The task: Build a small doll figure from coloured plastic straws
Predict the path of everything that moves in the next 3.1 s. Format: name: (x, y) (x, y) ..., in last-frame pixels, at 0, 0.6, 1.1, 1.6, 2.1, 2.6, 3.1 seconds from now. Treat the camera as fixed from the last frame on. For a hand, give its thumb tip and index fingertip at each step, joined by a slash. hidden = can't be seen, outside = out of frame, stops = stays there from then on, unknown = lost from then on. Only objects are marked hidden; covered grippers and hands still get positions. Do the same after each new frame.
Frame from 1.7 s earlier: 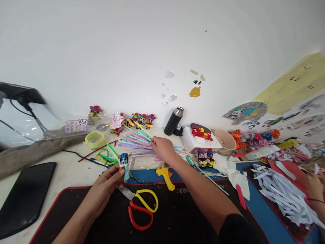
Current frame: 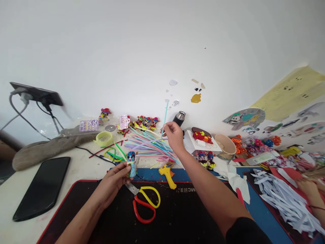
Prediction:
small blue doll figure: (132, 163) (133, 163) (132, 163) (132, 162) (131, 161) (125, 159) (125, 158)
light blue straw: (163, 131) (156, 138) (159, 134) (163, 140) (160, 170) (151, 189) (151, 173)
left hand: (132, 167)/(131, 166) (133, 167)/(131, 166) (134, 167)/(132, 166) (133, 169)/(131, 164) (132, 167)/(129, 163) (126, 165)/(123, 161) (125, 165)/(123, 160)
right hand: (164, 125)/(164, 128) (157, 132)/(157, 134) (159, 128)/(160, 130) (165, 125)/(166, 128) (155, 152)/(156, 156) (144, 182)/(147, 182) (148, 159)/(151, 162)

